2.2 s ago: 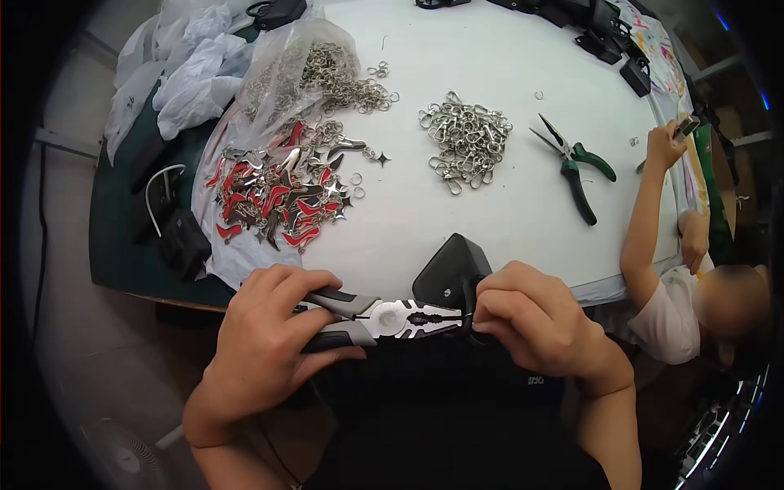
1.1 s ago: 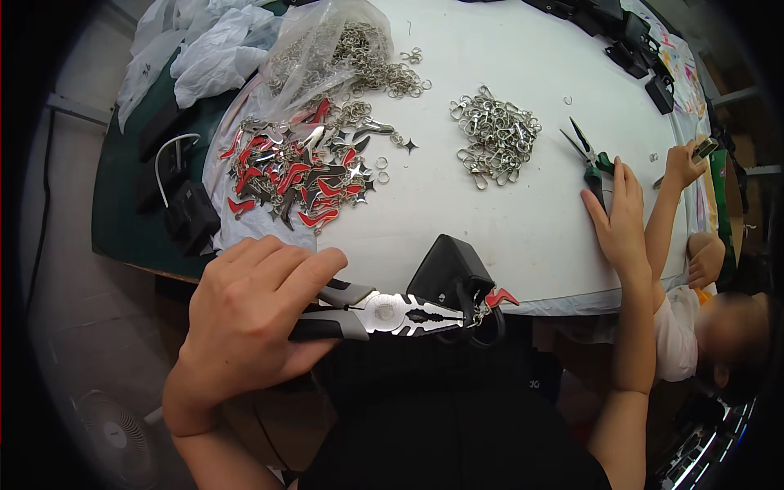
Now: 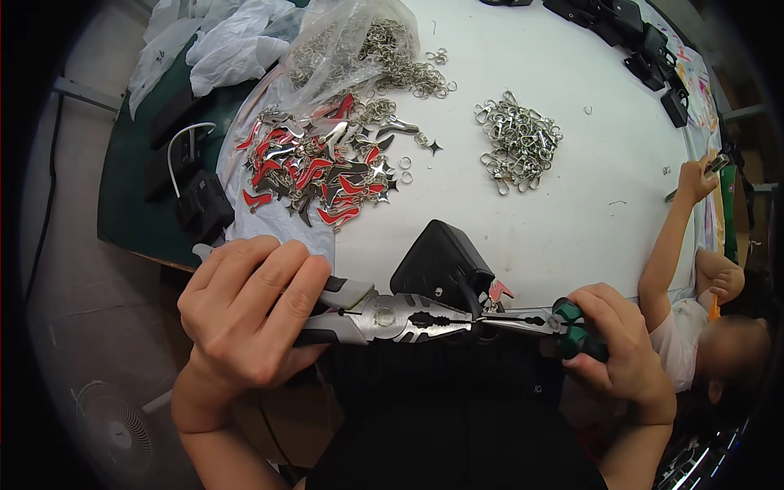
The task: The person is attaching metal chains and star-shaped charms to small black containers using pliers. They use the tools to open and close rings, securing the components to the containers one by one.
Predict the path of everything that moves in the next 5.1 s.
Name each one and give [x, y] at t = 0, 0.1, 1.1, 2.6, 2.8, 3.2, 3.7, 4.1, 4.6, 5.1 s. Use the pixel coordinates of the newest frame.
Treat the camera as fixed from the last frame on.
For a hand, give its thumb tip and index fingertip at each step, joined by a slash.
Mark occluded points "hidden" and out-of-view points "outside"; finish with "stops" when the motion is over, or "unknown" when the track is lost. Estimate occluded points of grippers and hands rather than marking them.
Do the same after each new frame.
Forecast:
grey-handled combination pliers: [377, 318] [380, 316] [388, 275] [399, 269] stops
green-handled needle-nose pliers: [554, 323] [554, 322] [589, 292] [595, 320] [601, 289] [615, 204] stops
black mini handbag: [441, 267] [441, 266] [479, 254] [478, 291] [484, 297] [503, 310] [495, 312] [477, 315] [336, 363] hidden
high-heel and star charm: [497, 292] [498, 291] [523, 253] [532, 304] [533, 289] [513, 224] [468, 268] [433, 300] [393, 334] hidden
left hand: [322, 325]/[314, 261] [322, 318]/[312, 256] [381, 303]/[355, 254] [466, 335]/[478, 233] [472, 368]/[504, 238] [461, 403]/[500, 274] [454, 394]/[490, 275] [440, 390]/[479, 273] [315, 395]/[358, 333] [233, 408]/[231, 333]
right hand: [552, 368]/[570, 301] [553, 369]/[571, 302] [589, 331]/[611, 269] [596, 360]/[605, 298] [610, 318]/[608, 270] [574, 268]/[587, 212] [506, 301]/[502, 270] [502, 277]/[490, 266] [495, 299]/[471, 278] [591, 105]/[590, 104]

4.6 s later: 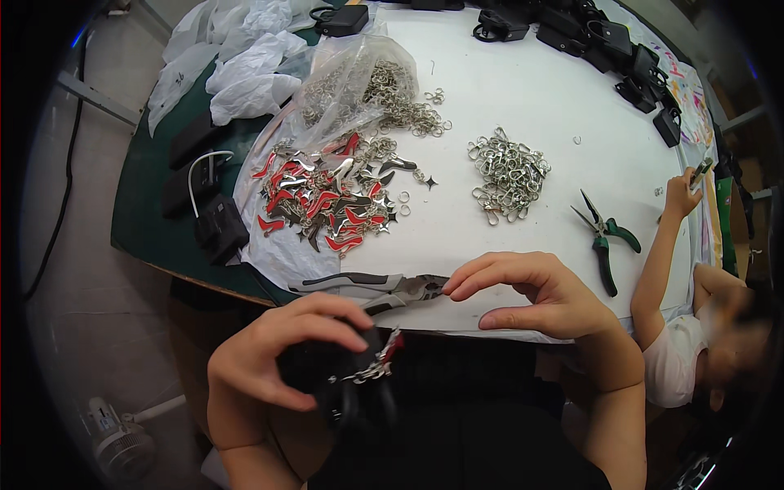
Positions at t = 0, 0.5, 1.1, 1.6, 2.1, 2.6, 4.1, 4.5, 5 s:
black mini handbag: [502, 23] [502, 23] [502, 23] [502, 23] [502, 23] [502, 23] [500, 241] [477, 265] [482, 269]
silver clasp with chain: hidden hidden hidden [460, 204] [486, 215] [487, 217] hidden hidden hidden
small metal jump ring: [577, 140] [575, 132] [537, 184] [537, 200] [524, 218] [542, 202] [590, 217] [551, 266] hidden
left hand: [317, 403]/[358, 346] [238, 416]/[241, 346] [484, 221]/[484, 204] [461, 208]/[448, 208] [472, 208]/[460, 203] [480, 233]/[482, 193] [497, 263]/[494, 186] [484, 283]/[489, 202] [444, 317]/[439, 252]
right hand: [481, 319]/[459, 300] [581, 134]/[581, 132] [535, 195]/[526, 187] [524, 208]/[519, 204] [508, 231]/[502, 229] [525, 215]/[523, 208] [561, 240]/[555, 233] [522, 285]/[526, 272] [515, 263]/[526, 251]

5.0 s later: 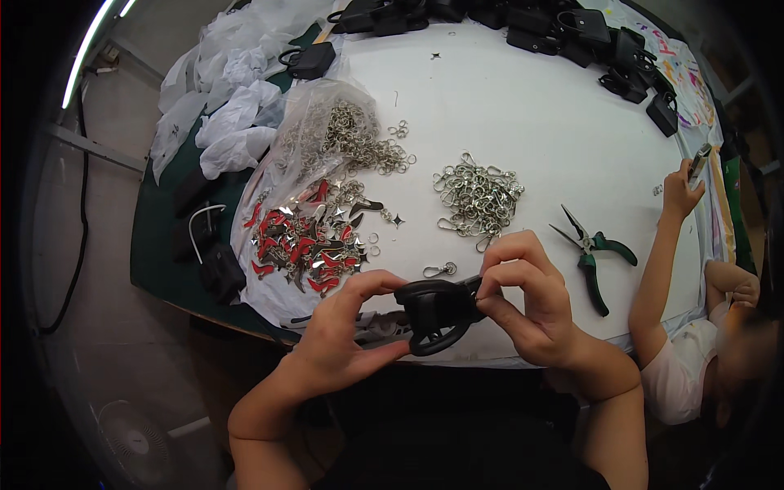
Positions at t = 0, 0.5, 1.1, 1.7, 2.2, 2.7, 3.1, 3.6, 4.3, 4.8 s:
grey-handled combination pliers: [377, 325] [367, 318] [383, 343] [380, 344] [358, 345] [349, 354] [348, 360] [351, 359] [363, 329] [363, 329]
green-handled needle-nose pliers: [588, 244] [588, 244] [588, 244] [588, 244] [599, 250] [510, 366] [513, 368] [516, 364] [510, 354] [578, 218]
black mini handbag: [439, 309] [439, 328] [431, 332] [444, 332] [428, 341] [415, 345] [411, 347] [420, 347] [398, 348] [461, 315]
silver clasp with chain: hidden hidden hidden [480, 346] [463, 354] hidden hidden hidden hidden hidden
small metal jump ring: hidden hidden hidden [457, 344] [439, 351] [426, 363] [427, 364] [430, 364] hidden hidden
left hand: [414, 350]/[399, 292] [355, 341]/[328, 335] [351, 368]/[329, 343] [338, 365]/[320, 343] [318, 362]/[289, 343] [310, 369]/[288, 351] [292, 359]/[270, 349] [300, 374]/[281, 354] [417, 378]/[395, 312] [445, 338]/[464, 279]
right hand: [477, 298]/[484, 288] [472, 337]/[474, 329] [455, 348]/[461, 341] [480, 361]/[485, 337] [590, 276]/[607, 237] [531, 375]/[530, 325] [515, 397]/[521, 332] [520, 386]/[526, 325] [515, 379]/[514, 322] [553, 228]/[567, 183]

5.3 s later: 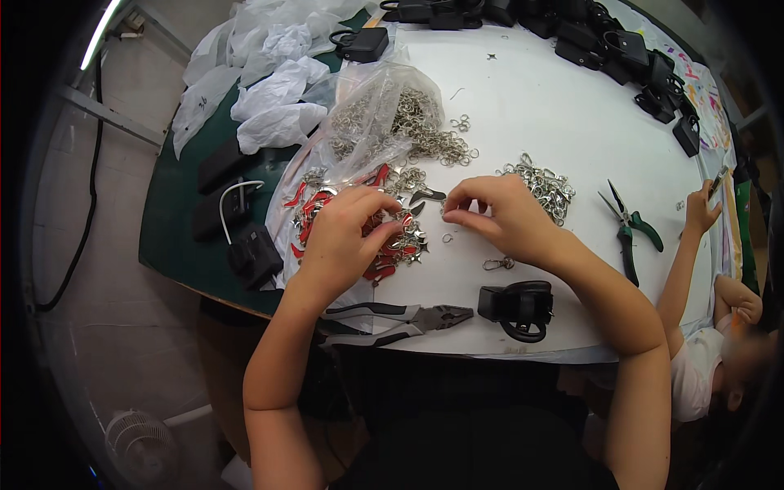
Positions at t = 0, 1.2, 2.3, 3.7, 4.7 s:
black mini handbag: [517, 306] [517, 306] [517, 306] [510, 316] [518, 336]
high-heel and star charm: [430, 195] [481, 240] [510, 263] [538, 344] hidden
small metal jump ring: [443, 214] [517, 253] [534, 247] [535, 340] hidden
left hand: [398, 226]/[392, 206] [472, 241]/[459, 224] [497, 276]/[479, 258] [516, 299]/[524, 277] [524, 323]/[533, 295]
right hand: [451, 221]/[451, 216] [520, 253]/[515, 241] [537, 251]/[534, 240] [541, 347]/[539, 339] [536, 316]/[541, 303]

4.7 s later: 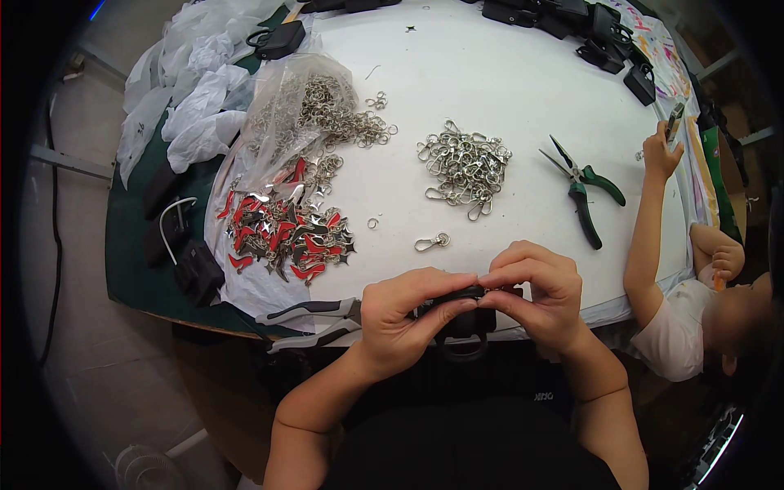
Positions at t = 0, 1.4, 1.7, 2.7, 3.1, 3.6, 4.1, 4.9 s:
grey-handled combination pliers: [341, 316] [354, 312] [360, 329] [382, 346] [380, 347] [366, 349] [342, 338] [333, 347]
green-handled needle-nose pliers: [577, 176] [577, 176] [577, 176] [577, 176] [577, 176] [577, 176] [547, 259] [513, 340]
black mini handbag: [463, 318] [472, 295] [460, 304] [444, 306] [442, 307] [444, 315] [412, 308] [394, 303]
high-heel and star charm: hidden [500, 299] [481, 308] hidden hidden [482, 330] [451, 316] [442, 314]
left hand: [467, 304]/[471, 272] [338, 343]/[319, 324] [341, 351]/[317, 338] [339, 370]/[316, 345] [337, 374]/[307, 350] [319, 366]/[299, 340] [313, 350]/[297, 307] [298, 361]/[279, 306]
right hand: [481, 294]/[483, 279] [500, 331]/[511, 318] [480, 343]/[491, 330] [467, 353]/[476, 341] [464, 354]/[476, 344] [546, 250]/[573, 193] [553, 292]/[558, 240] [520, 380]/[527, 314]

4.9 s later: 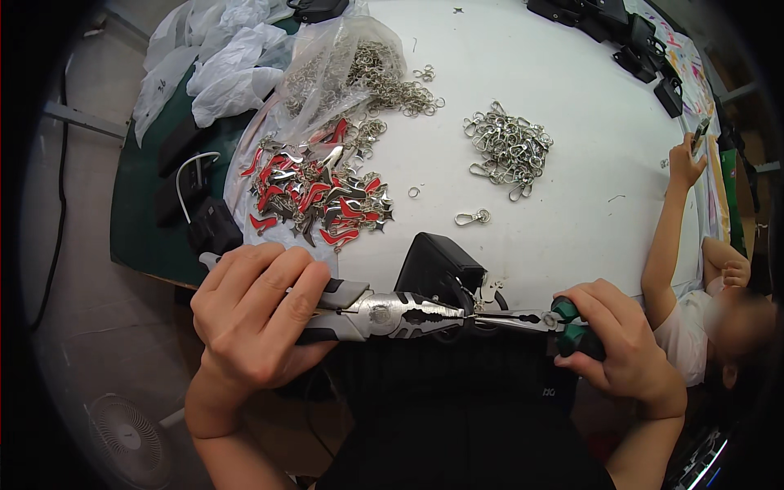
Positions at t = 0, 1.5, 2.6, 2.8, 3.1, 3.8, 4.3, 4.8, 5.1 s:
grey-handled combination pliers: [374, 315] [319, 275] stops
green-handled needle-nose pliers: [551, 321] [580, 304] [614, 196] stops
black mini handbag: [441, 272] [464, 272] [460, 284] [459, 289] [463, 290] [464, 294] [453, 290] [455, 294] [464, 298]
high-heel and star charm: [488, 288] [504, 284] [482, 252] [494, 256] [498, 255] [491, 342] [490, 334] stops
small metal jump ring: [470, 317] [490, 288] [481, 303] [486, 316] [483, 325] [476, 338] [480, 328] [483, 333] [484, 338]
left hand: [323, 331]/[315, 266] [472, 321]/[465, 296] [454, 346]/[446, 309] [458, 363]/[451, 329] [454, 374]/[449, 345] [448, 385]/[440, 360] [453, 368]/[445, 339] [449, 375]/[447, 348] [458, 384]/[432, 346]
right hand: [548, 364]/[564, 297] [577, 342]/[599, 271] [472, 314]/[479, 281] [476, 326]/[486, 297] [477, 333]/[493, 306] [495, 340]/[518, 329] [492, 337]/[504, 321] stops

